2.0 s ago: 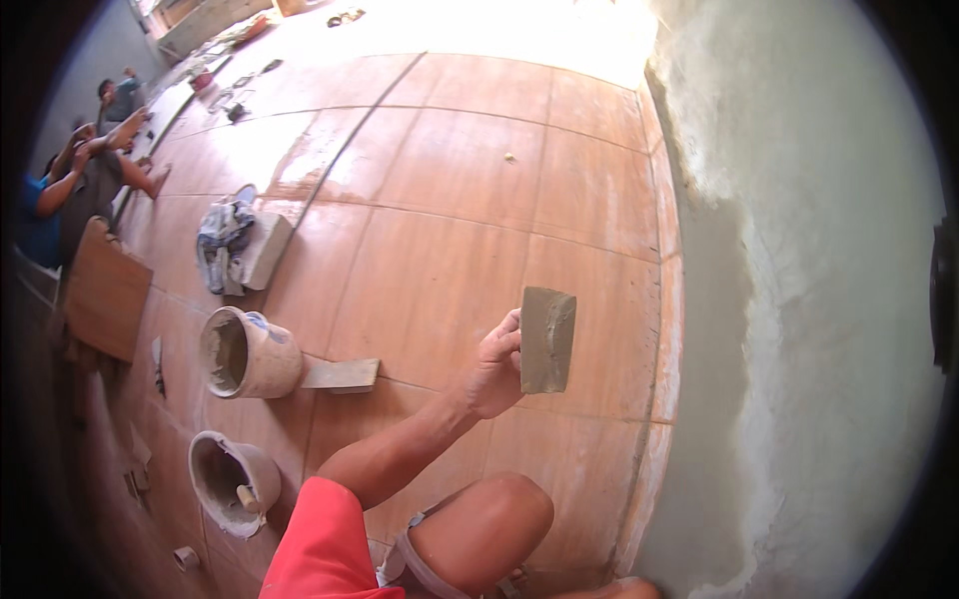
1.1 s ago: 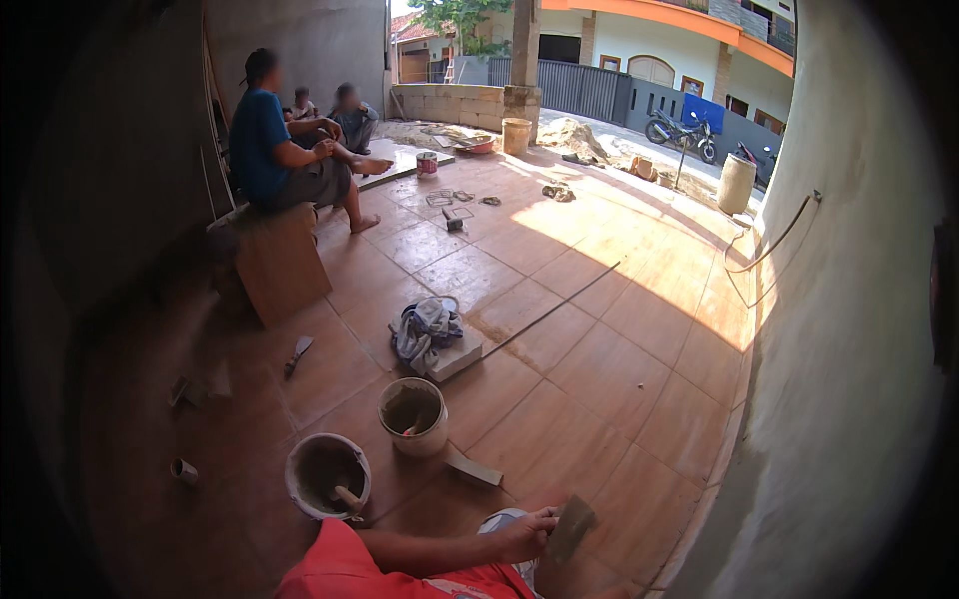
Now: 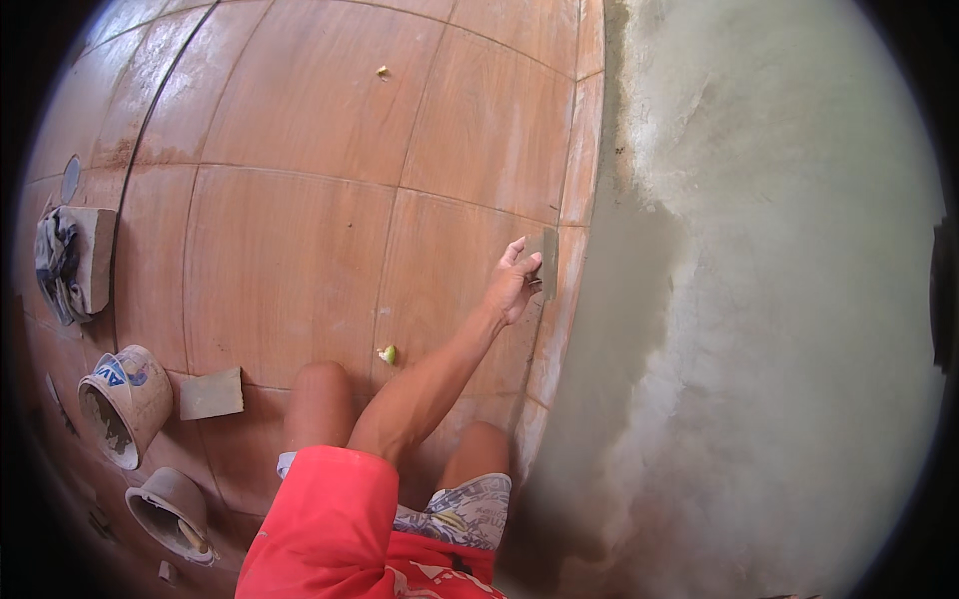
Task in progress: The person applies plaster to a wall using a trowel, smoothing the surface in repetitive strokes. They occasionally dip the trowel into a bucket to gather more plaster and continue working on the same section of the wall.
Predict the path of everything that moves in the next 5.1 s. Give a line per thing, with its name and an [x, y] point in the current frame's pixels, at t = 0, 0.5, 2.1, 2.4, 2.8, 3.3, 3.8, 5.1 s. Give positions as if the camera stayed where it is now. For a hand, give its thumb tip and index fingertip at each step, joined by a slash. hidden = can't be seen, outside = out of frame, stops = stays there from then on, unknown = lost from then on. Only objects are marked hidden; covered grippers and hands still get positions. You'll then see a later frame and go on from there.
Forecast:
small rectangular plastering trowel: [545, 265] [571, 240] [595, 233] [645, 274] [615, 227] [589, 219] [584, 247] [670, 319]
left hand: [539, 254]/[531, 237] [568, 233]/[564, 220] [596, 234]/[579, 212] [631, 276]/[619, 243] [618, 236]/[602, 208] [587, 218]/[573, 197] [587, 252]/[575, 227] [654, 327]/[660, 287]

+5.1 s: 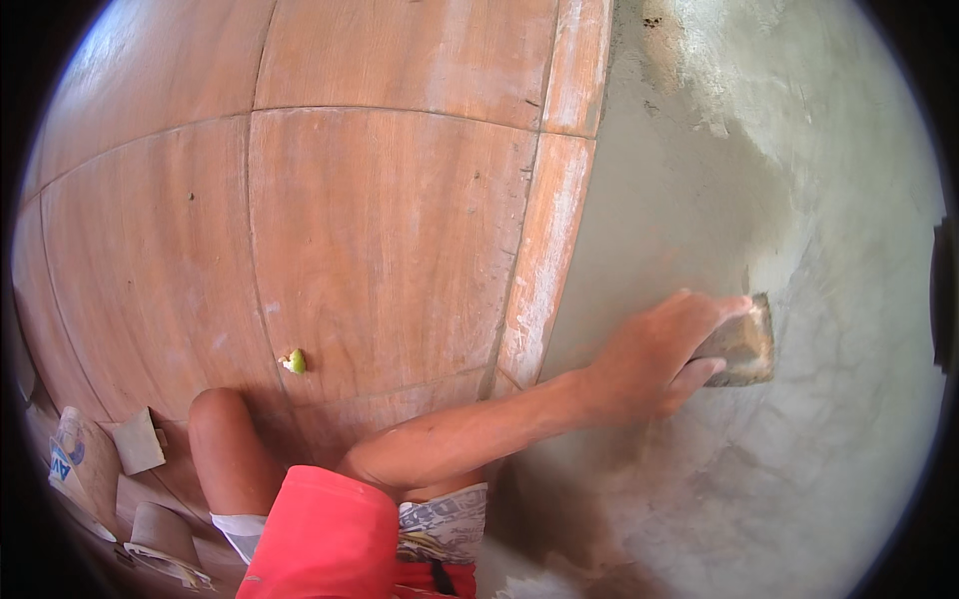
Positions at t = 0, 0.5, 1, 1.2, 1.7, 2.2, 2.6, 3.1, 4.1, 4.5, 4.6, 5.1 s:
small rectangular plastering trowel: [737, 341] [555, 192] [728, 322] [605, 213] [751, 327] [683, 159] [615, 132] [728, 303] [549, 216] [606, 213] [671, 269] [580, 178]
left hand: [707, 345]/[729, 281] [542, 179]/[540, 156] [697, 322]/[693, 254] [612, 224]/[586, 173] [720, 321]/[732, 255] [677, 178]/[656, 121] [618, 140]/[591, 93] [704, 307]/[705, 238] [535, 203]/[531, 179] [608, 225]/[583, 183] [663, 299]/[649, 242] [578, 181]/[556, 144]

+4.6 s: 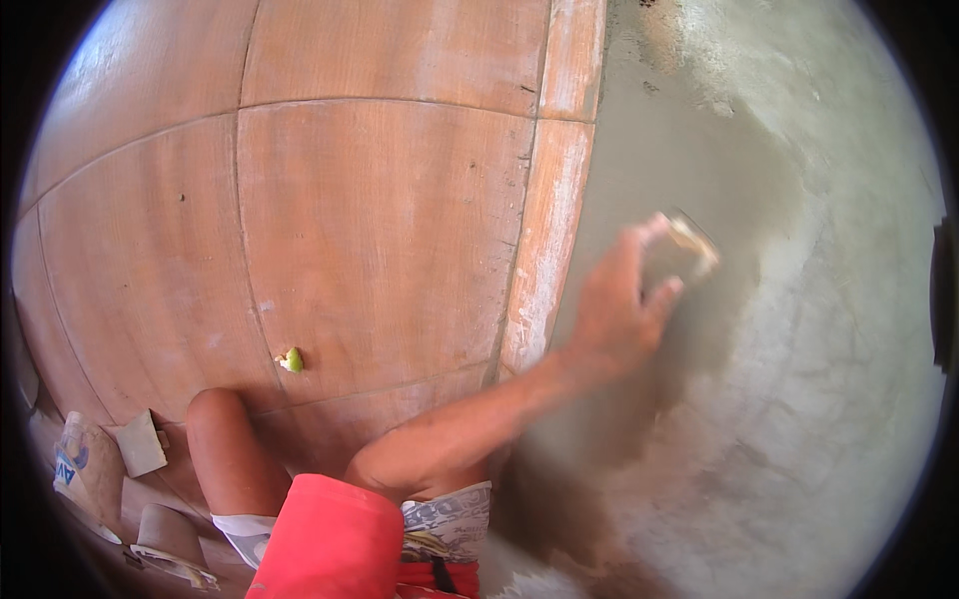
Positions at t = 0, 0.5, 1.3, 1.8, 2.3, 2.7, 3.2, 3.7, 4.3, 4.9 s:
small rectangular plastering trowel: [677, 261] [584, 169] [708, 232] [640, 109] [664, 350] [564, 245] [699, 372] [734, 376] [723, 274] [603, 115]
left hand: [670, 292]/[655, 233] [582, 171]/[558, 134] [694, 260]/[690, 193] [640, 117]/[616, 72] [642, 358]/[652, 303] [560, 243]/[547, 210] [669, 380]/[670, 318] [704, 387]/[722, 330] [695, 299]/[702, 238] [605, 112]/[581, 82]

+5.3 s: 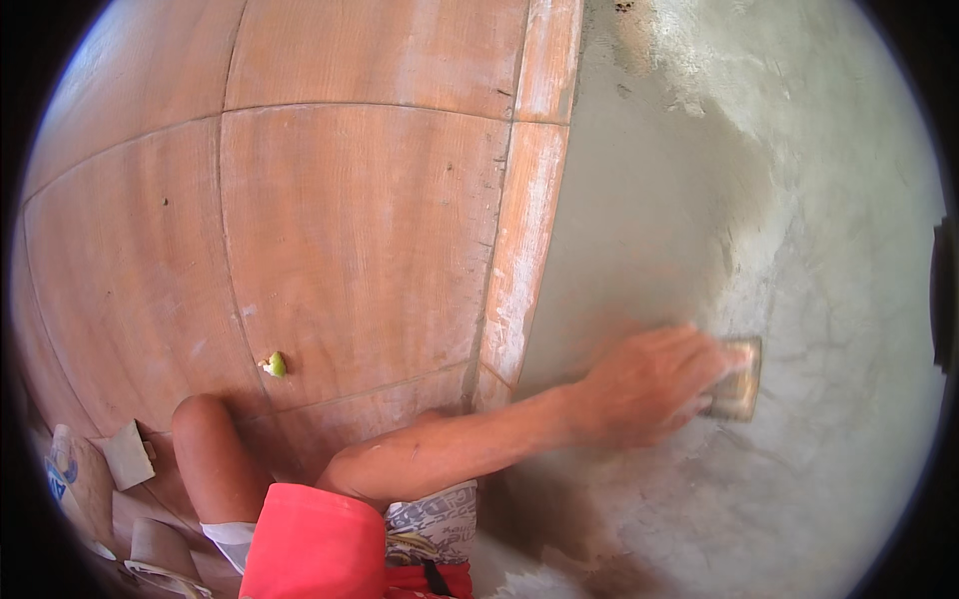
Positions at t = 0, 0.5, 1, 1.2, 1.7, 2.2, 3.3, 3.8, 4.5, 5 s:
small rectangular plastering trowel: [728, 377] [551, 250] [649, 358] [534, 206] [634, 347] [645, 343] [553, 306] [544, 304] [540, 250] [597, 278]
left hand: [696, 396]/[739, 350] [549, 251]/[535, 214] [630, 377]/[623, 317] [532, 207]/[511, 171] [619, 363]/[620, 307] [632, 368]/[631, 321] [556, 302]/[535, 262] [543, 311]/[523, 272] [537, 253]/[512, 215] [590, 292]/[567, 241]

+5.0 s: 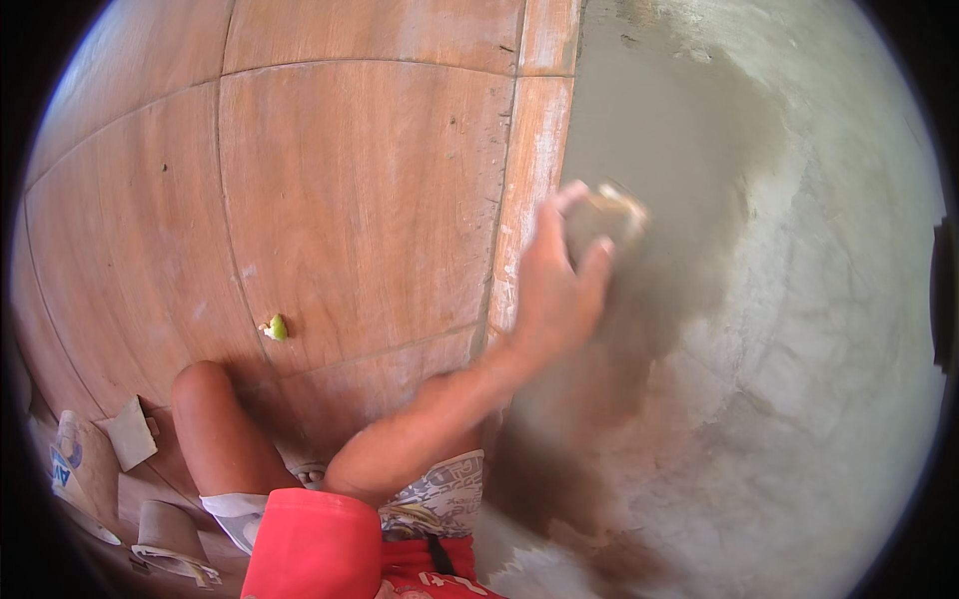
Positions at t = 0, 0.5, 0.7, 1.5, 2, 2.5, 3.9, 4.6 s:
small rectangular plastering trowel: [605, 229] [715, 360] [569, 139] [574, 57] [739, 337] [725, 318] [615, 276] [660, 465]
left hand: [598, 244]/[573, 191] [691, 389]/[708, 331] [564, 138]/[539, 103] [564, 45]/[537, 17] [704, 360]/[738, 304] [691, 351]/[722, 300] [611, 296]/[596, 251] [645, 480]/[652, 442]

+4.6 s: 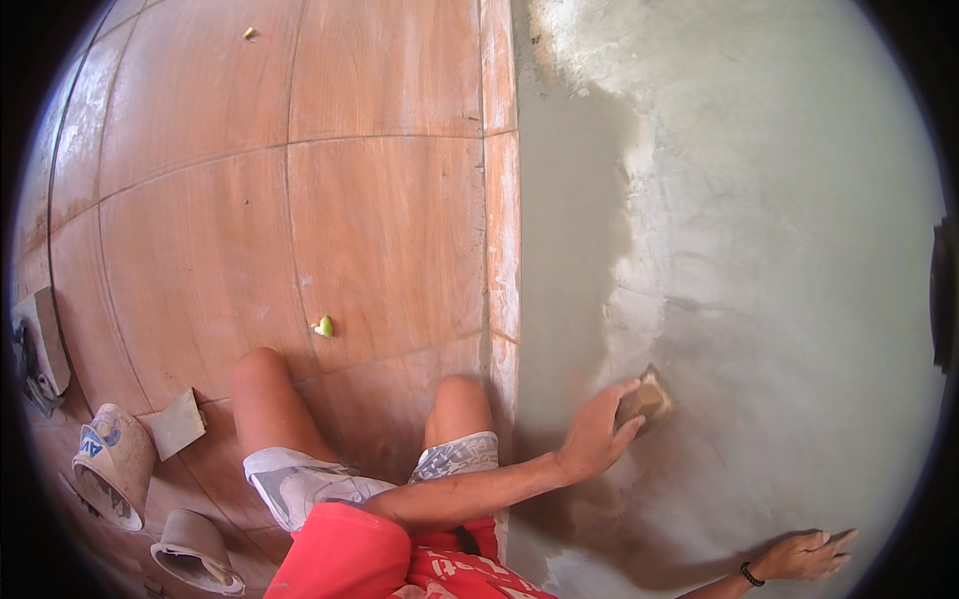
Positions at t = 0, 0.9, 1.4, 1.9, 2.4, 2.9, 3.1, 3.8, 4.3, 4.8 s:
small rectangular plastering trowel: [644, 401] [435, 435] [452, 497] [439, 498] [445, 543] outside outside [443, 456] [477, 380] [504, 358]
left hand: [636, 419]/[631, 380] [423, 447]/[415, 398] [454, 517]/[427, 469] [439, 515]/[411, 478] [433, 572]/[408, 529] outside outside [442, 459]/[437, 425] [469, 376]/[467, 357] [508, 364]/[493, 336]
right hand: [832, 525]/[857, 526] [602, 453]/[595, 428] [580, 464]/[580, 437] [620, 521]/[625, 496] unknown

